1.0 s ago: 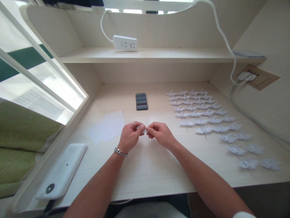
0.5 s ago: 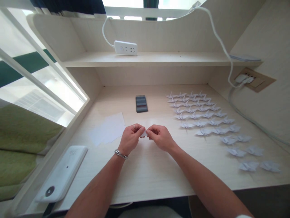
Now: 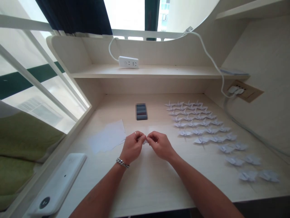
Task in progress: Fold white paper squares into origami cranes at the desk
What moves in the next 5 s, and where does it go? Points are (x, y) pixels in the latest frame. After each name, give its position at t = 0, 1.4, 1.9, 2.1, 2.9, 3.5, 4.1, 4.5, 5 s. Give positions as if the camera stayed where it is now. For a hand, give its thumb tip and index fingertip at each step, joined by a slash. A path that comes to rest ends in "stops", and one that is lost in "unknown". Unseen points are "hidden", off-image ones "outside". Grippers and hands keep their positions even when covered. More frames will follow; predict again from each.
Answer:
folded white origami paper: (146, 140) (146, 140) (141, 135) (145, 137) (157, 135) (147, 141) (149, 144) (154, 140) (150, 136)
left hand: (145, 136)/(145, 140) (147, 136)/(146, 139) (140, 132)/(139, 134) (144, 133)/(143, 135) (145, 138)/(145, 140) (147, 138)/(146, 142) (148, 141)/(149, 145) (146, 140)/(147, 139) (150, 140)/(153, 136)
right hand: (147, 138)/(147, 141) (148, 138)/(147, 140) (153, 140)/(151, 141) (150, 136)/(149, 137) (159, 130)/(159, 132) (152, 140)/(151, 143) (151, 140)/(151, 143) (157, 135)/(158, 137) (152, 131)/(152, 129)

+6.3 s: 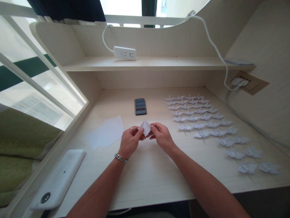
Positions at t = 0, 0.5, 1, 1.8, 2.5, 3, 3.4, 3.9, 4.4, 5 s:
folded white origami paper: (145, 128) (146, 132) (146, 130) (146, 132) (146, 132) (146, 134) (146, 135) (146, 134) (146, 132) (147, 130)
left hand: (145, 129)/(145, 132) (145, 129)/(145, 134) (145, 129)/(142, 129) (145, 129)/(143, 129) (145, 129)/(144, 130) (145, 130)/(144, 132) (145, 131)/(144, 132) (145, 129)/(144, 131) (149, 134)/(142, 130) (147, 134)/(147, 134)
right hand: (150, 125)/(148, 127) (147, 128)/(147, 131) (149, 127)/(147, 131) (149, 128)/(147, 130) (150, 128)/(148, 130) (150, 129)/(148, 131) (150, 130)/(148, 131) (149, 130)/(147, 129) (148, 131)/(148, 130) (151, 132)/(146, 125)

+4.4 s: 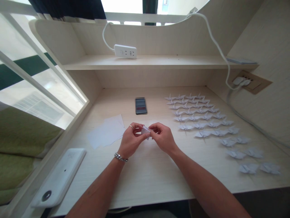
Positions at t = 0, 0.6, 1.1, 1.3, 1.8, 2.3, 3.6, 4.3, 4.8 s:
left hand: (149, 134)/(143, 129) (147, 134)/(147, 134) (143, 130)/(143, 130) (142, 128)/(141, 129) (147, 132)/(145, 123) (142, 131)/(143, 123) (144, 131)/(145, 125) (144, 133)/(148, 128) (146, 130)/(144, 125)

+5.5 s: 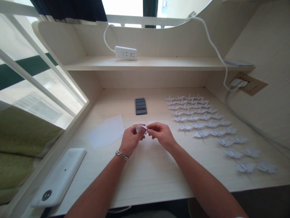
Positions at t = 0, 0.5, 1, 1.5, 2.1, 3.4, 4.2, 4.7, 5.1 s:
folded white origami paper: (141, 129) (145, 130) (146, 128) (142, 131) (142, 131) (145, 132) (146, 136) (144, 135) (145, 132)
left hand: (147, 128)/(146, 127) (144, 131)/(145, 125) (145, 130)/(145, 124) (147, 129)/(144, 124) (145, 132)/(146, 125) (149, 132)/(147, 125) (150, 133)/(150, 133) (148, 131)/(147, 129) (147, 132)/(147, 125)

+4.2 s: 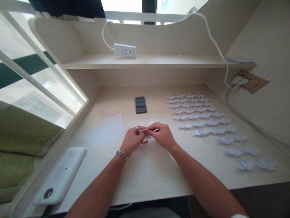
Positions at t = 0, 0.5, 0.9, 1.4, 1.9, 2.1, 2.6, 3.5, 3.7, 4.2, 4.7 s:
folded white origami paper: (145, 134) (144, 133) (144, 131) (144, 131) (145, 132) (145, 132) (146, 131) (144, 131) (144, 131) (147, 129) (149, 128)
left hand: (149, 132)/(149, 132) (148, 130)/(147, 127) (147, 131)/(147, 123) (148, 131)/(148, 128) (148, 133)/(148, 129) (148, 133)/(147, 129) (146, 131)/(144, 128) (147, 128)/(144, 129) (148, 128)/(145, 130) (148, 130)/(145, 127) (146, 129)/(147, 127)

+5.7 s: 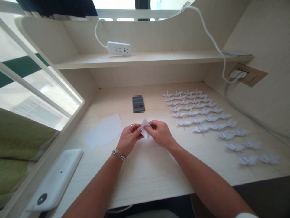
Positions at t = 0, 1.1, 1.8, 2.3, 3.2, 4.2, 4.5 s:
folded white origami paper: (145, 128) (146, 128) (145, 130) (146, 139) stops
left hand: (145, 128)/(145, 127) (144, 127)/(144, 127) (145, 129)/(144, 129) (149, 136)/(147, 139) stops

